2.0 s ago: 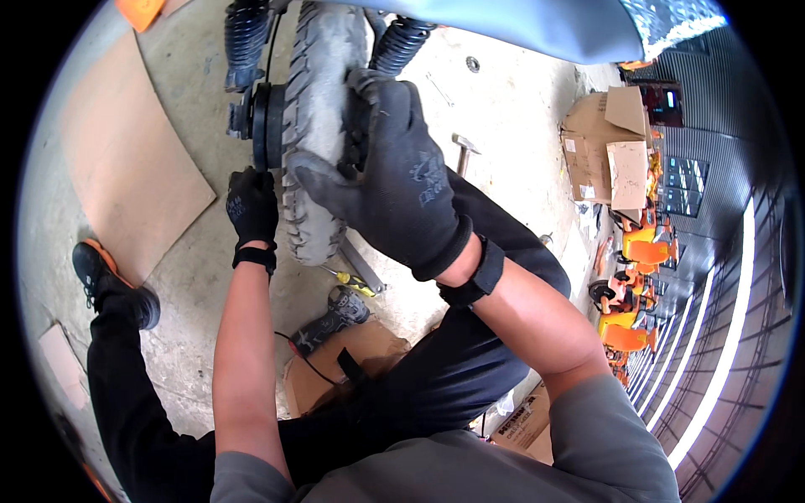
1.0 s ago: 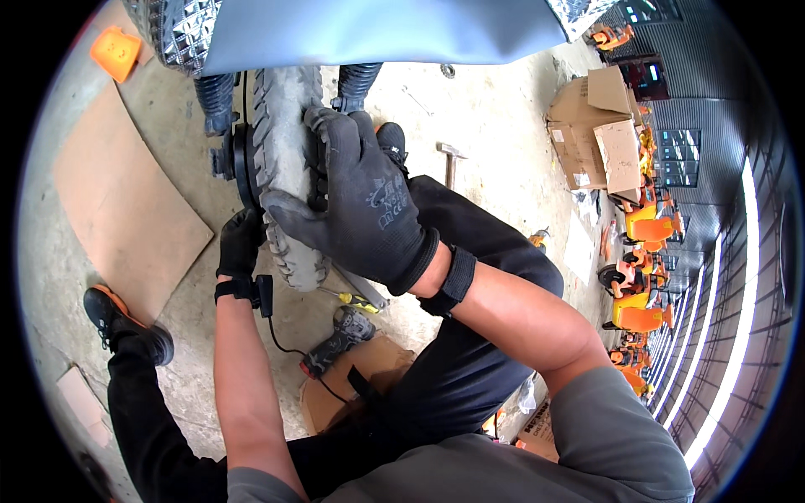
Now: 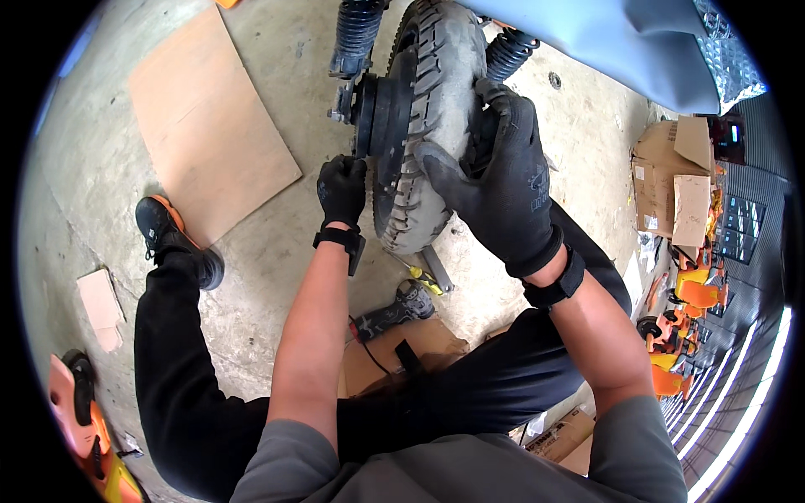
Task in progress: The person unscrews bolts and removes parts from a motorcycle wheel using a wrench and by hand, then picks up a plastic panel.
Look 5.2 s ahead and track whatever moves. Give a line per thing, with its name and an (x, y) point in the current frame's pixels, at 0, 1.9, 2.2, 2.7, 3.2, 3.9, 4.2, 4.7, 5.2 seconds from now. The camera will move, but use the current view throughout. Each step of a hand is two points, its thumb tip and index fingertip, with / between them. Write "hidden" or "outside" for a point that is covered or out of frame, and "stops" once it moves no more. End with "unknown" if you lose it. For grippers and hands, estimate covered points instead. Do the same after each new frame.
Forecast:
small silver open-end wrench: (523, 100) (523, 100) (523, 100) (528, 103) (526, 147) (324, 183) (327, 188) (328, 162) (326, 155)
left hand: (362, 162)/(355, 167) (537, 186)/(511, 158) (372, 157)/(358, 99) (398, 186)/(332, 138) (428, 175)/(378, 105) (289, 173)/(350, 137) (335, 191)/(336, 196) (321, 165)/(328, 161) (321, 158)/(330, 151)
right hand: (437, 156)/(487, 87) (535, 348)/(535, 347) (569, 238)/(566, 233) (519, 117)/(523, 106) (529, 153)/(526, 159) (456, 254)/(455, 222) (466, 147)/(481, 108) (453, 146)/(469, 101) (458, 141)/(472, 97)

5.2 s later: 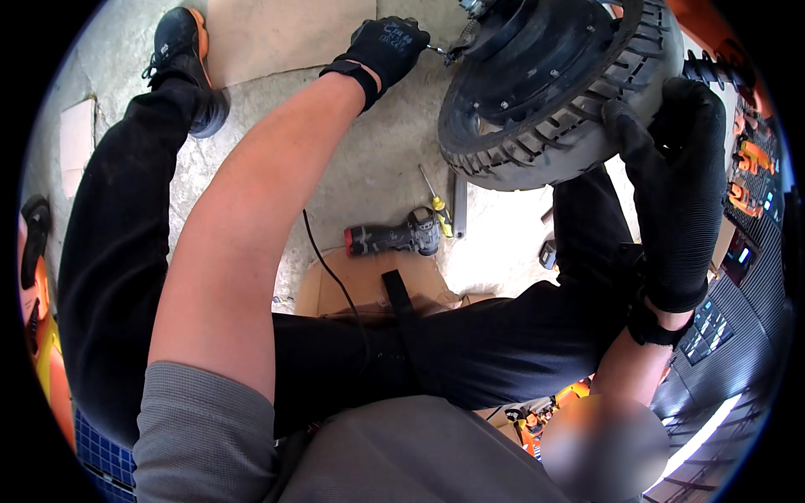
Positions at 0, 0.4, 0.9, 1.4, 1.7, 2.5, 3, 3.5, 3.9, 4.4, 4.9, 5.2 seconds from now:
left hand: (406, 42)/(417, 40) (416, 43)/(415, 45) (408, 42)/(420, 41) (409, 52)/(419, 51) (415, 52)/(424, 51) (404, 43)/(406, 43) (407, 37)/(421, 40) (384, 26)/(400, 32) (389, 31)/(404, 31) (394, 31)/(409, 31) (409, 50)/(411, 41) (416, 58)/(410, 47)
right hand: (622, 115)/(663, 92) (625, 114)/(662, 91) (624, 112)/(662, 89) (625, 112)/(665, 89) (625, 110)/(663, 89) (617, 108)/(657, 88) (613, 99)/(652, 86) (614, 103)/(656, 91) (614, 106)/(654, 92) (615, 103)/(654, 88) (608, 102)/(659, 96) (606, 104)/(660, 100)

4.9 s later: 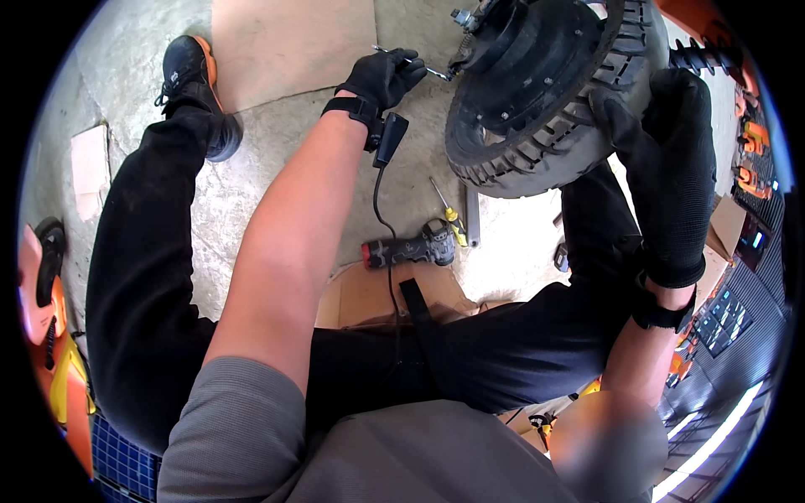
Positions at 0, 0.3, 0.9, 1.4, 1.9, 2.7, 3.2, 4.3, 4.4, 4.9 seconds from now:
small silver open-end wrench: (411, 63) (415, 66) (404, 38) (392, 46) (389, 49) (385, 53) (417, 65) (429, 62) (422, 55) (416, 63)
left hand: (413, 66)/(415, 58) (421, 75)/(414, 64) (412, 40)/(424, 42) (419, 50)/(425, 51) (452, 58)/(446, 58) (400, 50)/(414, 52) (406, 57)/(418, 63) (434, 64)/(441, 62) (433, 63)/(440, 60) (436, 62)/(445, 65)

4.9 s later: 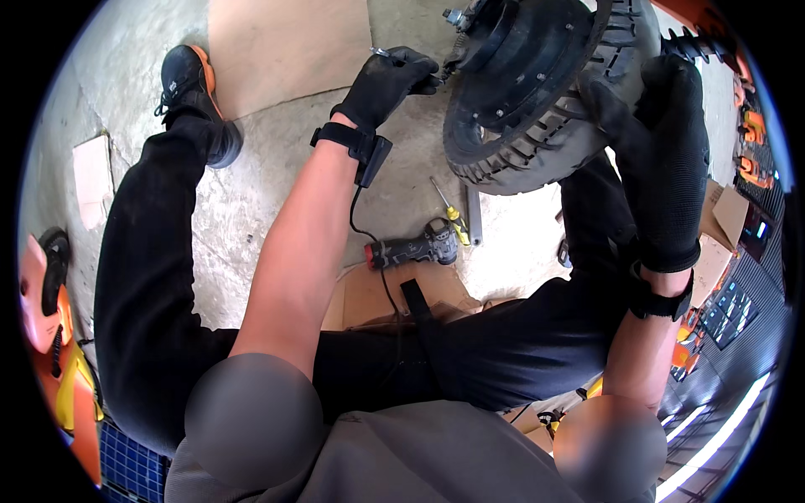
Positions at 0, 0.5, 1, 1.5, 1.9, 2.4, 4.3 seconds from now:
small silver open-end wrench: (407, 64) (396, 62) (405, 63) (415, 69) (407, 59) (442, 62) (392, 70)
left hand: (428, 62)/(437, 65) (405, 57)/(415, 54) (419, 74)/(424, 63) (425, 82)/(429, 67) (424, 63)/(429, 58) (459, 71)/(452, 70) (397, 68)/(404, 49)

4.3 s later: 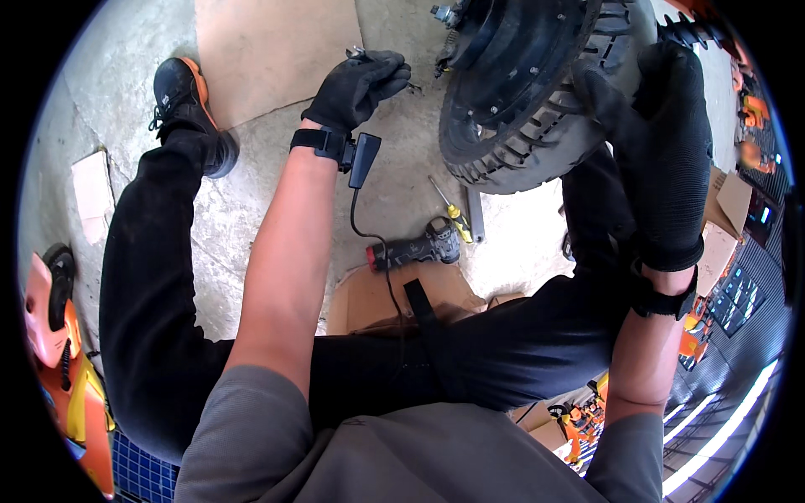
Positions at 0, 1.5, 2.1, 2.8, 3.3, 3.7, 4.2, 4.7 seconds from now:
small silver open-end wrench: (384, 70) (404, 64) (438, 59) (422, 80) (452, 107) (395, 60) (396, 65) (401, 62)
left hand: (389, 69)/(395, 49) (413, 68)/(402, 60) (456, 58)/(446, 61) (442, 79)/(434, 74) (471, 112)/(467, 97) (397, 59)/(395, 49) (397, 74)/(397, 63) (402, 69)/(400, 57)
right hand: (586, 82)/(633, 64) (591, 75)/(635, 69) (588, 77)/(635, 70) (582, 66)/(648, 66) (586, 81)/(641, 72) (592, 84)/(652, 79) (592, 83)/(634, 63) (590, 80)/(637, 72)

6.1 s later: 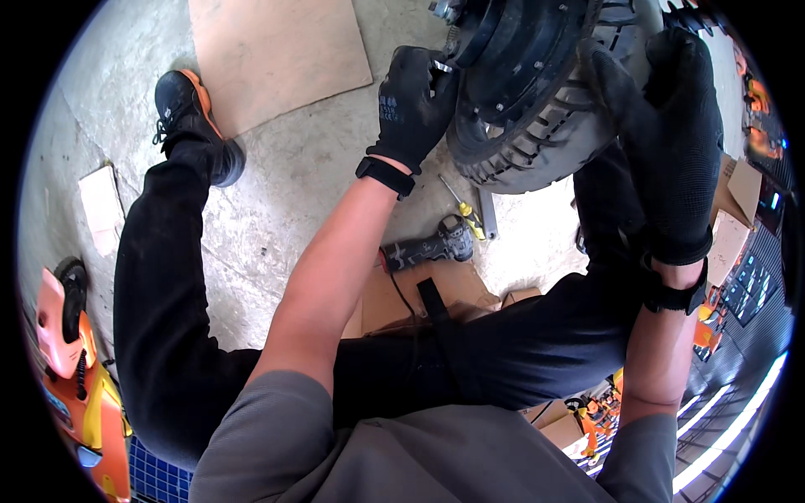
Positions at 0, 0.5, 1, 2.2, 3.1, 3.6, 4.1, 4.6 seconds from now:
small silver open-end wrench: (444, 68) (391, 63) (399, 59) (411, 65) (435, 60) (393, 64) (396, 57) (402, 57)
left hand: (461, 68)/(449, 62) (387, 59)/(384, 45) (393, 65)/(385, 51) (413, 66)/(408, 59) (454, 60)/(442, 56) (395, 62)/(392, 49) (395, 61)/(387, 48) (404, 60)/(396, 51)

